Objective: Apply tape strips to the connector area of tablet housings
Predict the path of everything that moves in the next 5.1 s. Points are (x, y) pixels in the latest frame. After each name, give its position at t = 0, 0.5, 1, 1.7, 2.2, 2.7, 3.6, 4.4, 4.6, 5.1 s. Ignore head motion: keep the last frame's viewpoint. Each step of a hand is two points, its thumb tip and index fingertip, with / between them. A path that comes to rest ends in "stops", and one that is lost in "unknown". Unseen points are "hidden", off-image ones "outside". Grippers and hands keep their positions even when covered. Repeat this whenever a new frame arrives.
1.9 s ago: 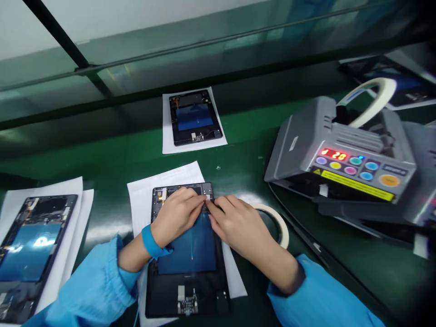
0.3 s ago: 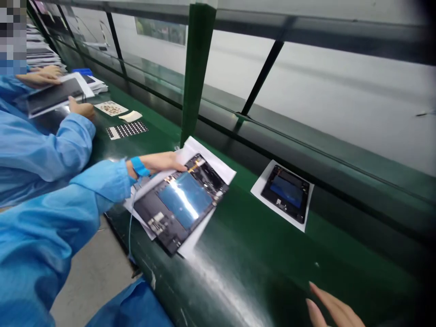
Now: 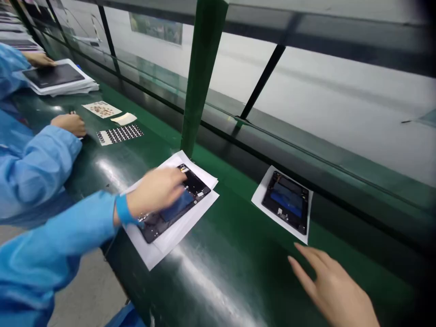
tablet housing on white paper sheet: (286, 200) (286, 198) (269, 297) (268, 321) stops
small tape strip: hidden hidden hidden hidden outside (277, 242) (270, 248) (277, 252) stops
right hand: (291, 259)/(295, 244) (274, 211)/(274, 211) outside outside outside (277, 257)/(277, 253) (272, 258)/(271, 254) outside outside outside

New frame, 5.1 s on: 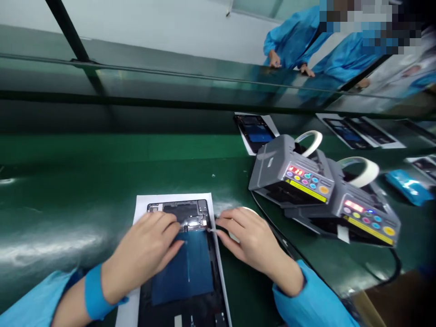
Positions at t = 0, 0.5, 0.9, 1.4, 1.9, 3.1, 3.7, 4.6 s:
small tape strip: (211, 231) (207, 236) (206, 238) (205, 241) (202, 236) (206, 214) stops
left hand: (178, 236)/(179, 227) (201, 224)/(199, 229) (202, 222)/(200, 228) (201, 222)/(200, 227) (197, 216)/(200, 221) (199, 219)/(198, 225) stops
right hand: (222, 233)/(219, 228) (212, 233)/(207, 218) (210, 234)/(206, 218) (210, 237)/(206, 222) (205, 236)/(202, 218) (210, 215)/(207, 211) (209, 215)/(207, 211) (207, 217)/(205, 217)

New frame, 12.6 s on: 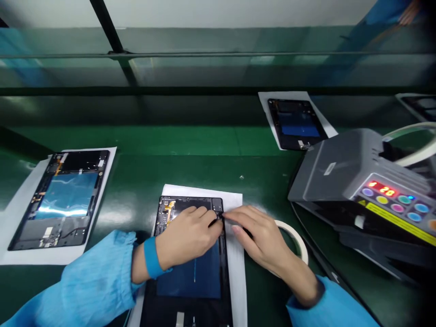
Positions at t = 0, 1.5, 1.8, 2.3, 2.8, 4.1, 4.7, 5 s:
left hand: (217, 230)/(216, 228) (168, 241)/(168, 226) (170, 243)/(169, 226) (169, 241)/(170, 226) (188, 243)/(192, 232) (219, 252)/(211, 233) (212, 235)/(205, 224) (215, 239)/(213, 223)
right hand: (232, 225)/(223, 218) (174, 207)/(171, 200) (176, 206)/(173, 199) (175, 207)/(172, 200) (226, 230)/(220, 219) (226, 242)/(218, 225) (228, 233)/(217, 219) (228, 234)/(217, 218)

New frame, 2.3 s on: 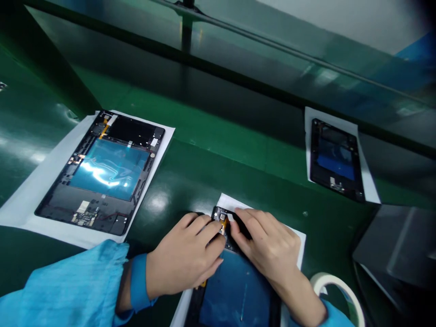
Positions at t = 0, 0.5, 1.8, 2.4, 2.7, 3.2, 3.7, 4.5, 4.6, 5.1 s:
left hand: (223, 258)/(223, 239) (255, 274)/(257, 261) (281, 292)/(271, 265) (279, 271)/(268, 252) (281, 276)/(277, 254) (276, 277)/(274, 252) (278, 277)/(271, 252) (271, 273)/(264, 258) (269, 272)/(263, 258) (274, 272)/(267, 256)
right hand: (236, 220)/(235, 212) (292, 268)/(285, 252) (290, 283)/(278, 257) (296, 275)/(280, 250) (296, 275)/(280, 249) (290, 276)/(280, 252) (295, 282)/(279, 253) (285, 280)/(277, 254) (282, 280)/(276, 254) (292, 249)/(294, 238)

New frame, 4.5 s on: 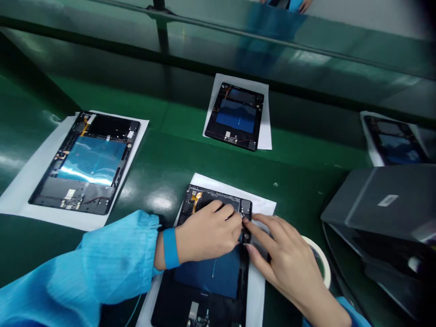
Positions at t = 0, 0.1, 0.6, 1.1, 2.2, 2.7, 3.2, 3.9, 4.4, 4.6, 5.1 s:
right hand: (249, 241)/(244, 222) (247, 241)/(244, 222) (256, 216)/(257, 205) (251, 216)/(251, 209) (254, 219)/(252, 214) (253, 219)/(250, 215) (252, 221)/(248, 216) (252, 222)/(247, 217) (251, 223)/(247, 219) (250, 225)/(245, 218) (245, 236)/(244, 216)

